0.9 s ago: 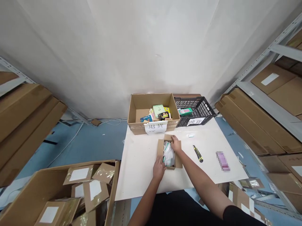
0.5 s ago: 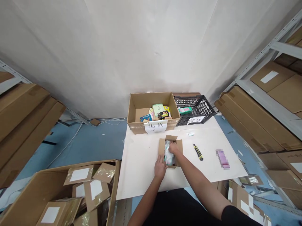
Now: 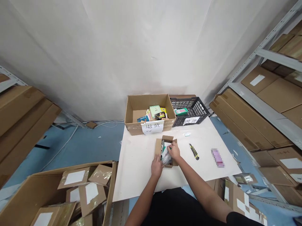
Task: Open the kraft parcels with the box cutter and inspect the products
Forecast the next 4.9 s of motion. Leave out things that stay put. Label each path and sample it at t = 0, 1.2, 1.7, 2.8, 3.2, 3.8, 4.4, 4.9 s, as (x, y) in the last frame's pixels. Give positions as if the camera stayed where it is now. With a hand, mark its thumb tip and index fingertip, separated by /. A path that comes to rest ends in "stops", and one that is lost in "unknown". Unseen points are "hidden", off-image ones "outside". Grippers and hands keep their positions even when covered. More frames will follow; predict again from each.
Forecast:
small open cardboard box with white padding: (167, 153) (164, 155) (155, 150) (151, 154) stops
green and white product box: (165, 149) (167, 145) (180, 142) (175, 149) (176, 151) (175, 151) (175, 151) (177, 153)
pink bottle with silver lid: hidden hidden hidden hidden hidden (175, 150) (176, 149) (194, 136)
left hand: (163, 167)/(163, 165) (162, 168)/(161, 163) (152, 164)/(152, 164) (176, 154)/(172, 142) (173, 148)/(171, 139) (173, 156)/(175, 146) (174, 156)/(173, 148) (183, 150)/(173, 132)
right hand: (168, 146)/(168, 149) (165, 140)/(166, 138) (178, 137)/(179, 136) (178, 143)/(176, 142) (180, 144)/(181, 144) (180, 149)/(177, 148) (175, 150)/(177, 146) (194, 132)/(196, 127)

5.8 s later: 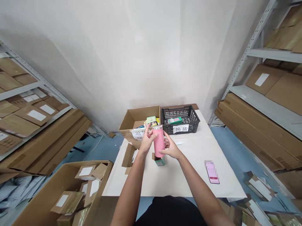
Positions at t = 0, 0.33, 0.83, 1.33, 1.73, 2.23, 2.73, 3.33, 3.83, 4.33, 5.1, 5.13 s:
green and white product box: (159, 161) (159, 161) (159, 161) (159, 161) (159, 161) (160, 160) (160, 158) (158, 160) (158, 161) (158, 161) (159, 145) (160, 142)
pink bottle with silver lid: (159, 142) (160, 141) (158, 137) (157, 137) (153, 143) (155, 149) (160, 157) hidden hidden hidden hidden hidden
left hand: (158, 133)/(149, 122) (160, 133)/(150, 120) (157, 132)/(147, 120) (157, 133)/(148, 121) (153, 139)/(150, 131) (154, 148)/(151, 141) (160, 161)/(160, 154) (155, 159)/(155, 155) (156, 164)/(157, 159) (156, 164)/(156, 160) (156, 147)/(154, 144) (157, 144)/(154, 141)
right hand: (159, 152)/(163, 131) (159, 151)/(164, 131) (156, 150)/(165, 130) (156, 149)/(167, 131) (163, 151)/(164, 143) (164, 155)/(163, 159) (163, 154)/(163, 161) (159, 163)/(159, 158) (161, 164)/(159, 160) (161, 162)/(159, 160) (160, 145)/(161, 145) (160, 143)/(161, 142)

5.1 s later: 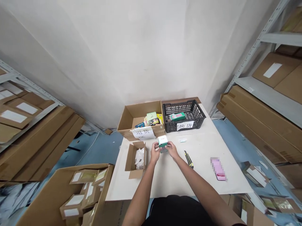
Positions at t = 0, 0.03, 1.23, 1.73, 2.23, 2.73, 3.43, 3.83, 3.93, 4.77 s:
small open cardboard box with white padding: (137, 158) (137, 158) (137, 158) (140, 156) (172, 134) (248, 142) (266, 224) (266, 224) (266, 224) hidden
green and white product box: (163, 143) (163, 139) (181, 115) stops
left hand: (162, 147)/(158, 144) (162, 144)/(159, 141) (136, 161)/(137, 154) (141, 170)/(142, 169) (170, 149)/(169, 147) (234, 155)/(235, 155) outside (257, 181)/(272, 177) (235, 166)/(245, 159) outside/(60, 223)
right hand: (165, 146)/(166, 144) (166, 143)/(167, 141) (145, 155)/(143, 147) (146, 171)/(145, 162) (176, 148)/(174, 149) (243, 162)/(240, 160) outside (275, 187)/(278, 179) (251, 170)/(253, 161) (85, 213)/(75, 206)

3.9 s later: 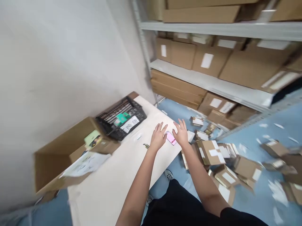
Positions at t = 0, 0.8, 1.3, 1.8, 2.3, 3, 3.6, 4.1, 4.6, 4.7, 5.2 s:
taped kraft parcel with white label: outside outside outside outside outside outside (120, 176) (116, 184) (113, 177) (113, 174) (118, 171)
left hand: (165, 135)/(168, 126) outside outside outside outside outside (114, 181)/(114, 180) unknown
right hand: (174, 130)/(173, 123) outside outside outside outside outside (129, 180)/(124, 177) (125, 181)/(121, 170) (122, 178)/(118, 169) (126, 179)/(122, 171) (130, 160)/(126, 151)

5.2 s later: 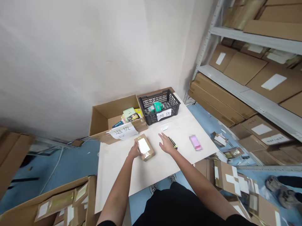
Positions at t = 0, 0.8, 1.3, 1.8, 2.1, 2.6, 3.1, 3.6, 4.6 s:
taped kraft parcel with white label: (144, 148) (150, 152) (149, 152) (149, 152) (151, 152) (152, 151) stops
black and yellow box cutter: (173, 143) (169, 142) (147, 145) (152, 154) (167, 169) (164, 143) (171, 147) (170, 149) (161, 136)
left hand: (143, 154)/(139, 141) (151, 164)/(143, 150) (153, 163)/(145, 149) (153, 163)/(146, 149) (153, 163)/(146, 148) (159, 158)/(149, 151) (156, 155)/(154, 148) (155, 155)/(154, 148) (150, 159)/(151, 154)
right hand: (161, 143)/(159, 135) (170, 146)/(170, 144) (148, 150)/(147, 144) (154, 161)/(152, 153) (171, 171)/(167, 164) (159, 148)/(165, 141) (168, 145)/(171, 145) (166, 145)/(169, 148) (157, 140)/(161, 138)

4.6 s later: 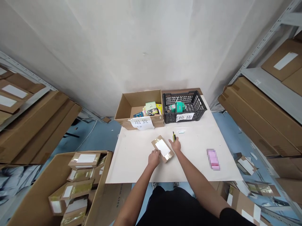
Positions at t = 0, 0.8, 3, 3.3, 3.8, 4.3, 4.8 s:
taped kraft parcel with white label: (163, 148) (164, 150) (145, 156) (147, 155) (147, 155) (150, 153) (152, 154)
black and yellow box cutter: (174, 137) (181, 153) (154, 158) (149, 149) (148, 153) (166, 169) (167, 166)
left hand: (158, 157)/(160, 152) (164, 156)/(164, 146) (144, 159)/(140, 147) (148, 159)/(145, 147) (147, 159)/(144, 147) (149, 158)/(146, 149) (152, 159)/(153, 150)
right hand: (169, 140)/(173, 140) (178, 148)/(181, 153) (151, 154)/(153, 157) (147, 148)/(149, 150) (147, 158)/(149, 155) (163, 166)/(165, 168) (166, 157)/(166, 163)

